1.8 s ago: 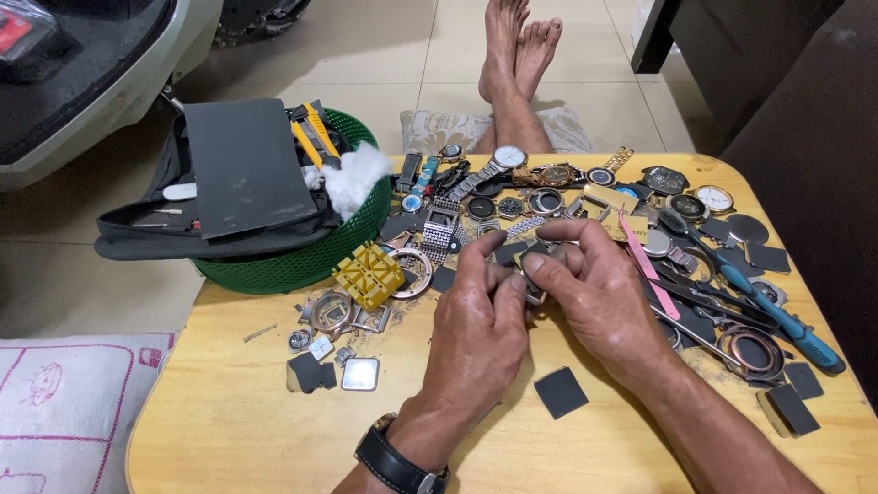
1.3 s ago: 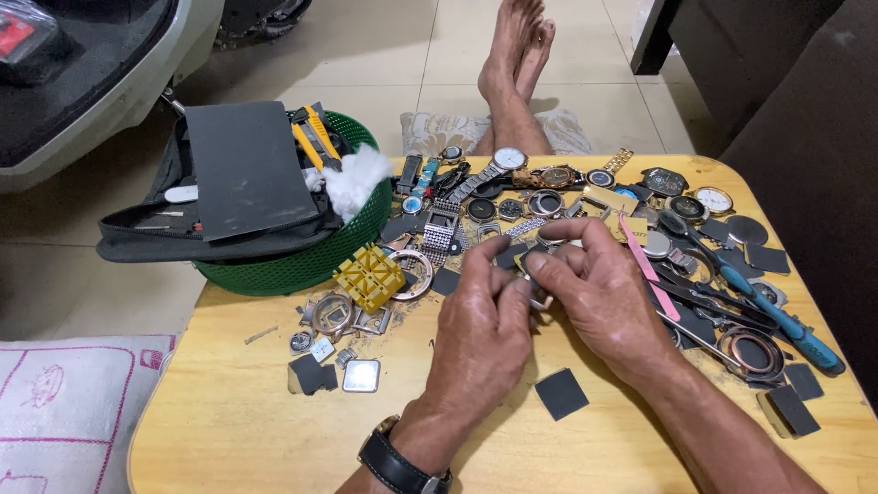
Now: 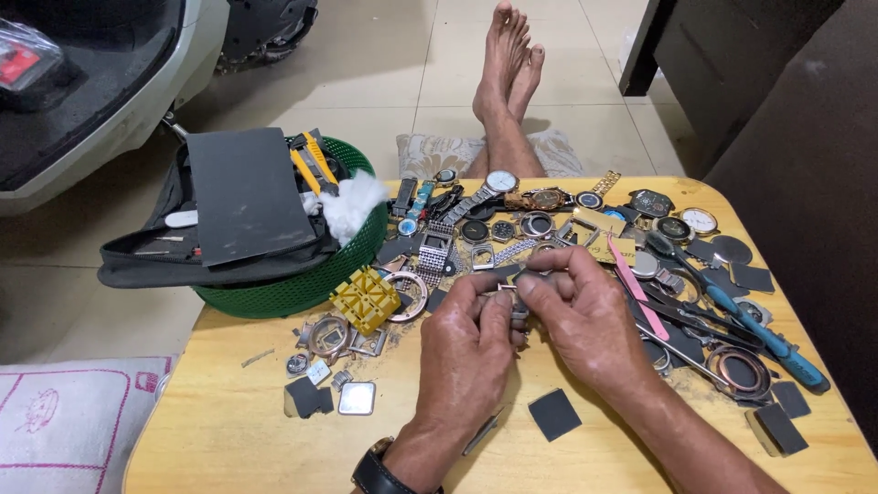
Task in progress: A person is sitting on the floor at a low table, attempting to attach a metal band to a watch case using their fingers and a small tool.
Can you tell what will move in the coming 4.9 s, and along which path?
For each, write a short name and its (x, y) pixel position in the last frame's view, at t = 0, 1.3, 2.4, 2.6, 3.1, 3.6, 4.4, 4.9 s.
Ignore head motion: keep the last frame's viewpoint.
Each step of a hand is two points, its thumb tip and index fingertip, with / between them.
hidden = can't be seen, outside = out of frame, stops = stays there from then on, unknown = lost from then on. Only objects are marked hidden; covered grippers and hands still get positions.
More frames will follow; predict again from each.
small metal watch case: (514, 301) (524, 308) (518, 299) (533, 311) (530, 309) (536, 312) (524, 301) (526, 308)
left hand: (510, 306)/(511, 283) (511, 311)/(521, 303) (508, 306)/(512, 293) (521, 316)/(529, 310) (520, 314)/(528, 305) (523, 315)/(531, 313) (515, 307)/(521, 303) (516, 310)/(524, 304)

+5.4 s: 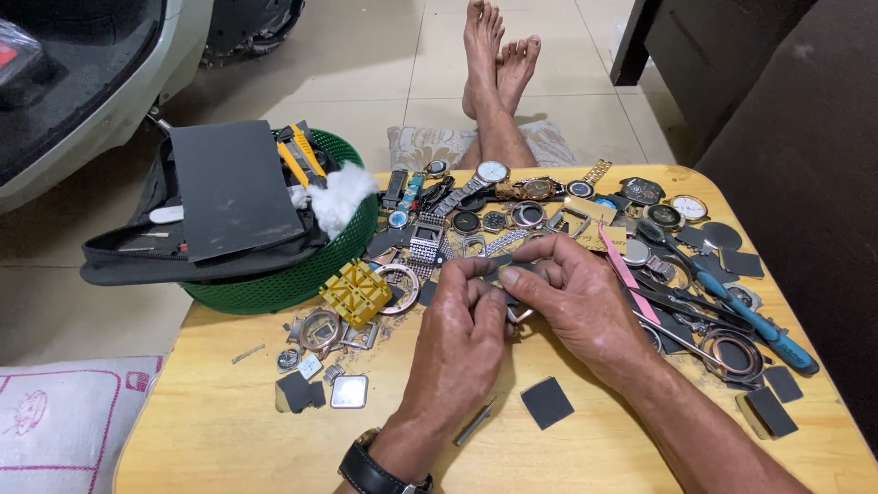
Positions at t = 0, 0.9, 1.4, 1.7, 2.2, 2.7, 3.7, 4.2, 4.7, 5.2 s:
small metal watch case: (514, 306) (527, 306) (514, 296) (516, 296) (503, 289) (505, 289) (502, 288) (503, 287) (510, 289) (517, 290)
left hand: (495, 295)/(496, 269) (515, 304)/(502, 264) (504, 299)/(511, 294) (501, 298)/(509, 296) (492, 298)/(489, 265) (494, 298)/(500, 288) (495, 295)/(502, 287) (494, 295)/(501, 283) (501, 296)/(510, 296) (503, 299)/(511, 293)

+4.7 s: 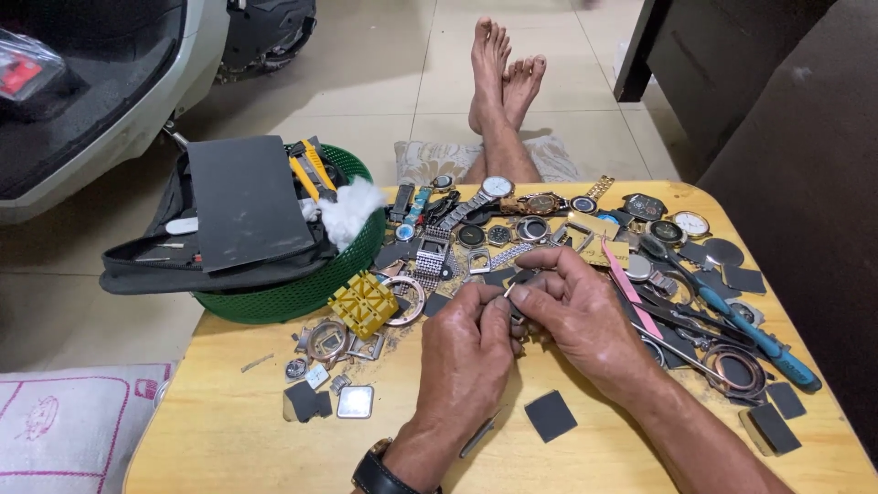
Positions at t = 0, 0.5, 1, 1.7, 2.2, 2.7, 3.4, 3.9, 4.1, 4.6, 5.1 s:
left hand: (507, 309)/(516, 308) (509, 311)/(517, 306) (504, 307)/(512, 298) (506, 311)/(514, 305) (506, 311)/(510, 301) (498, 303)/(506, 294) (509, 310)/(519, 307) (509, 309)/(516, 306) (514, 312)/(519, 308) (501, 304)/(503, 293) (500, 308)/(508, 287)
right hand: (518, 299)/(516, 262) (526, 283)/(525, 265) (520, 298)/(522, 269) (518, 298)/(520, 265) (527, 284)/(525, 268) (512, 303)/(522, 262) (520, 294)/(523, 263) (525, 286)/(527, 261) (528, 282)/(527, 262) (519, 294)/(522, 263) (513, 304)/(517, 267)

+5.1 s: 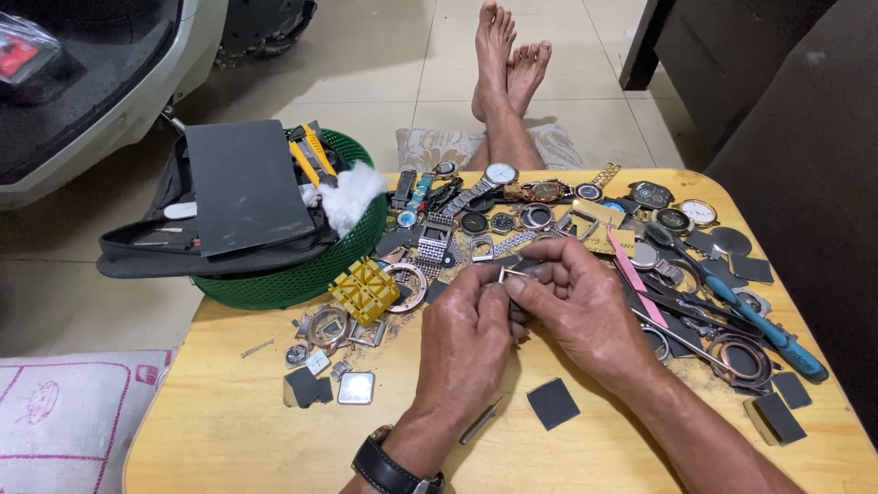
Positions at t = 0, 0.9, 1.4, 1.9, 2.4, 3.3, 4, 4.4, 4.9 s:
small metal watch case: (509, 283) (530, 302) (529, 301) (523, 305) (523, 308) (521, 308) (524, 310) (517, 301) (526, 299)
left hand: (502, 296)/(511, 275) (518, 302)/(530, 300) (517, 303)/(531, 306) (504, 298)/(509, 272) (501, 294)/(500, 263) (510, 300)/(514, 270) (512, 300)/(524, 298) (505, 294)/(517, 290) (513, 292)/(522, 295)
right hand: (516, 292)/(520, 256) (529, 269)/(529, 254) (526, 277)/(528, 254) (522, 284)/(517, 262) (527, 285)/(524, 260) (526, 285)/(521, 268) (525, 288)/(520, 260) (521, 290)/(517, 264) (528, 276)/(527, 252)

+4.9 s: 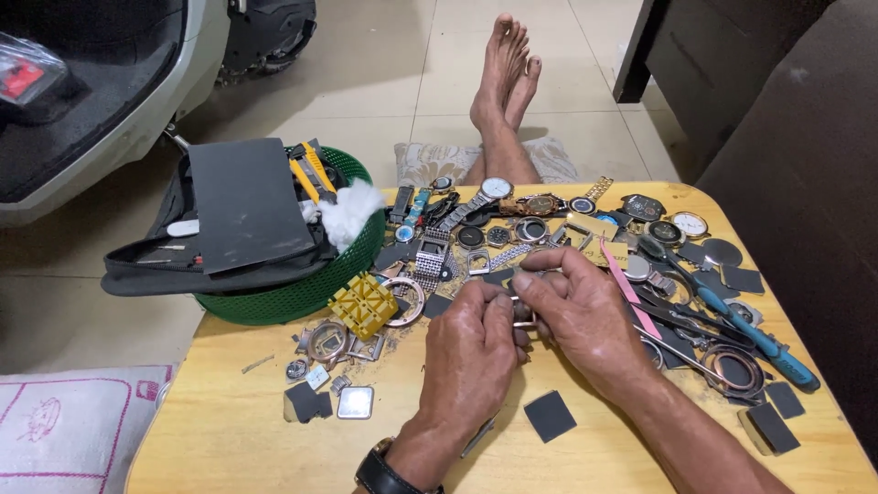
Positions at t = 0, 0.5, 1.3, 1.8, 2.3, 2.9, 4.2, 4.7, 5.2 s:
left hand: (508, 305)/(517, 308) (500, 300)/(505, 301) (510, 313)/(514, 287) (513, 303)/(514, 298) (516, 306)/(520, 301) (520, 311)/(523, 306) (511, 315)/(522, 310) (502, 306)/(509, 304) (503, 310)/(509, 304)
right hand: (523, 289)/(522, 264) (520, 305)/(515, 274) (519, 300)/(516, 283) (529, 285)/(533, 268) (521, 283)/(521, 268) (529, 282)/(528, 263) (526, 283)/(526, 267) stops

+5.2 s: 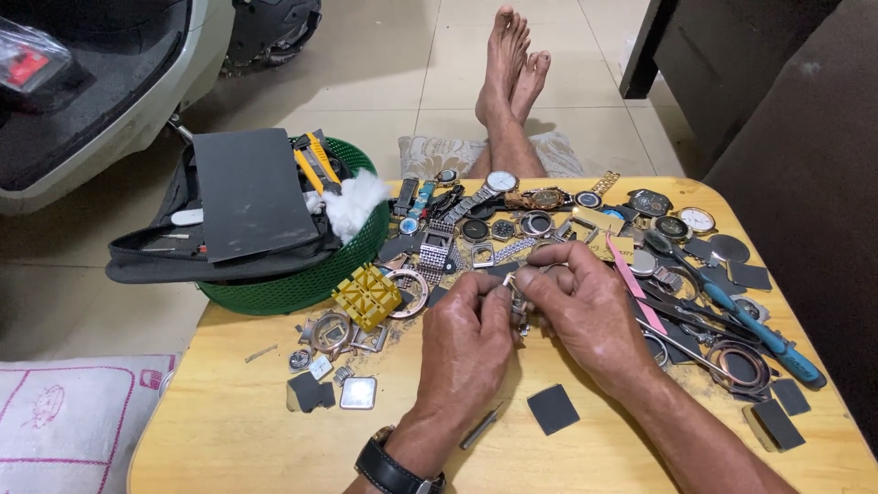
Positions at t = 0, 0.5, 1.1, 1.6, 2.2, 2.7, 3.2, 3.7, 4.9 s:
small metal watch case: (517, 298) (520, 298) (515, 292) (524, 293) (524, 294) (523, 293) (537, 308) stops
left hand: (508, 301)/(513, 295) (511, 303)/(520, 279) (509, 297)/(515, 283) (520, 301)/(521, 283) (519, 300)/(524, 282) (517, 304)/(521, 277) (525, 307)/(532, 310) (524, 305)/(531, 306) (526, 308)/(517, 277)
right hand: (527, 285)/(529, 263) (530, 280)/(533, 259) (520, 290)/(518, 277) (533, 276)/(537, 262) (530, 276)/(534, 259) (535, 275)/(538, 251) (533, 277)/(532, 257) (530, 282)/(530, 256) (533, 275)/(532, 265)

